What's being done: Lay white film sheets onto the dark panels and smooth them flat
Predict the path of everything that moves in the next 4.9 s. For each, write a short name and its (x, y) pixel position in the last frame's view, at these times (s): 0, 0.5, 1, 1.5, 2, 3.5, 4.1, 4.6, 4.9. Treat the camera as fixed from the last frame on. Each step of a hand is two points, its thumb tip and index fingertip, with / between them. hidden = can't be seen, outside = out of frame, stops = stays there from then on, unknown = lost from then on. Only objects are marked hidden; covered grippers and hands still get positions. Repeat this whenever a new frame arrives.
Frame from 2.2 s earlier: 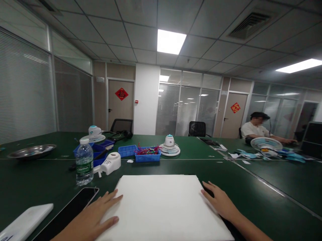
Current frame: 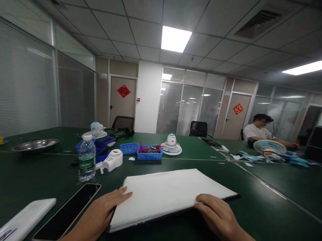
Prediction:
dark glossy panel: (169, 199) (228, 208) (246, 187) (248, 205) (170, 215) (157, 199) stops
opaque white sheet: (168, 194) hidden hidden hidden (257, 192) stops
translucent film sheet: (168, 194) hidden hidden hidden (258, 194) (158, 201) (156, 198) stops
translucent film sheet: hidden hidden hidden hidden hidden (250, 190) (250, 190) (257, 195) (250, 192)
left hand: (118, 204)/(131, 191) (121, 207)/(128, 187) (121, 207)/(127, 187) (121, 204)/(126, 186) (122, 198)/(127, 189) (113, 193)/(113, 186) (115, 201)/(112, 185) stops
right hand: (203, 208)/(195, 205) (248, 200)/(241, 191) (253, 182)/(246, 177) (256, 188)/(247, 172) outside/(186, 233) (188, 229)/(177, 211) (198, 209)/(190, 197) (222, 189)/(224, 187) (215, 185)/(213, 187)

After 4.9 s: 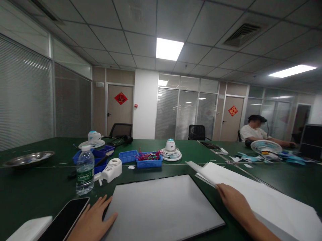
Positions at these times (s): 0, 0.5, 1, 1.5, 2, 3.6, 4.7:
opaque white sheet: (259, 197) (259, 197) (259, 197) (259, 197) (259, 197) (184, 209) (160, 210)
translucent film sheet: (249, 194) (164, 206) (159, 207) (156, 208) (157, 208) (157, 208) hidden
left hand: (115, 213)/(111, 197) (120, 215)/(113, 196) (117, 210)/(113, 196) (115, 217)/(113, 196) (115, 217)/(114, 196) (121, 217)/(119, 197) (115, 207)/(117, 198)
right hand: (216, 190)/(215, 191) (191, 235)/(180, 215) (198, 221)/(192, 212) (198, 216)/(191, 209) (205, 197)/(203, 192) (191, 240)/(179, 218) (202, 203)/(204, 203)

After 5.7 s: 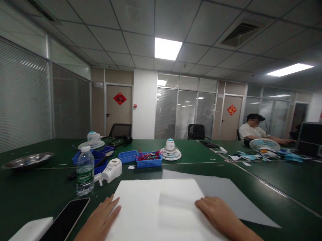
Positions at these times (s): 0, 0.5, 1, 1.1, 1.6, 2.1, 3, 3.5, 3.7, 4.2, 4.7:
dark glossy panel: hidden hidden hidden hidden hidden hidden (162, 204) (165, 198) (165, 198) (166, 201) (175, 201)
opaque white sheet: (158, 210) (158, 210) (158, 210) (158, 210) (158, 210) (158, 210) (161, 200) (164, 191) (164, 191) (165, 195) (173, 196)
translucent film sheet: (209, 199) (167, 208) (160, 209) (160, 209) (161, 208) (160, 208) (161, 200) (164, 191) (164, 191) (165, 195) (174, 196)
left hand: (118, 211)/(120, 199) (122, 216)/(119, 199) (119, 215)/(120, 200) (118, 217)/(120, 200) (119, 214)/(119, 203) (119, 208)/(121, 205) (117, 205)/(119, 202) (113, 215)/(121, 195) (113, 211)/(121, 195) (119, 220)/(127, 202) (123, 225)/(134, 207)
right hand: (199, 208)/(198, 209) (201, 211)/(193, 198) (196, 218)/(191, 211) (196, 219)/(191, 211) outside/(190, 214) outside/(190, 216) (207, 198)/(203, 188) (216, 188)/(213, 185) (217, 187)/(219, 178) (203, 209)/(198, 206) (207, 210)/(202, 208)

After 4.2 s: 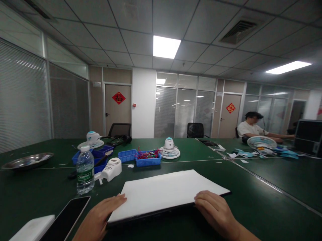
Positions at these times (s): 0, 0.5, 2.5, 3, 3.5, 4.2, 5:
dark glossy panel: (165, 197) (173, 198) hidden (160, 205) stops
opaque white sheet: (164, 192) (171, 192) (239, 183) stops
translucent film sheet: (164, 192) (171, 192) (240, 183) (240, 183) (236, 184) (161, 202) (157, 206)
left hand: (119, 215)/(127, 198) (123, 221)/(133, 204) (119, 197)/(123, 198) (129, 214)/(131, 202) (130, 208)/(130, 199) (113, 192)/(121, 187) (124, 215)/(124, 208)

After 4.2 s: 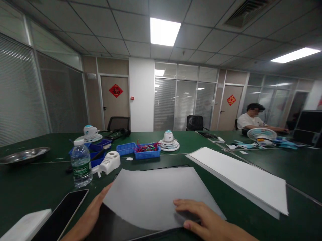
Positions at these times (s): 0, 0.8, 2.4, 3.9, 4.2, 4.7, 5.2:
opaque white sheet: (237, 174) (237, 174) (170, 193) (157, 196) stops
translucent film sheet: hidden hidden (240, 176) (220, 172) (171, 195) (155, 197) (158, 197)
left hand: (106, 188)/(116, 181) (119, 211)/(120, 202) (109, 194)/(113, 188) (112, 207)/(112, 198) (107, 194)/(112, 194) (110, 203)/(111, 192) (115, 203)/(114, 188)
right hand: (186, 226)/(177, 210) (222, 178)/(226, 170) (187, 218)/(183, 220) (213, 178)/(208, 174) (193, 215)/(186, 214) (196, 229)/(182, 202) (209, 186)/(206, 173)

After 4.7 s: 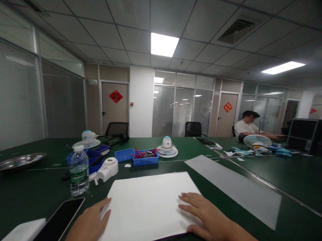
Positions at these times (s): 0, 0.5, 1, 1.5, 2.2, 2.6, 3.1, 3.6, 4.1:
dark glossy panel: hidden hidden hidden hidden hidden (158, 202) (157, 200) (165, 197) (168, 199)
opaque white sheet: (153, 204) (153, 204) (153, 204) (153, 204) (153, 204) (158, 199) (157, 195) (164, 190) (167, 194)
translucent film sheet: (234, 183) (234, 183) (231, 183) (167, 200) (162, 199) (160, 196) (160, 193) (166, 190) (169, 194)
left hand: (108, 210)/(109, 199) (113, 210)/(112, 195) (114, 213)/(115, 198) (112, 209)/(113, 198) (109, 211)/(116, 197) (113, 213)/(118, 198) (109, 194)/(118, 196) (115, 213)/(122, 196) (118, 213)/(127, 202)
right hand: (193, 235)/(179, 208) (206, 193)/(203, 180) (217, 183)/(215, 185) (185, 231)/(177, 227) (200, 195)/(197, 190) (205, 193)/(197, 179) (206, 188)/(204, 183) (216, 180)/(215, 173) (201, 207)/(192, 202)

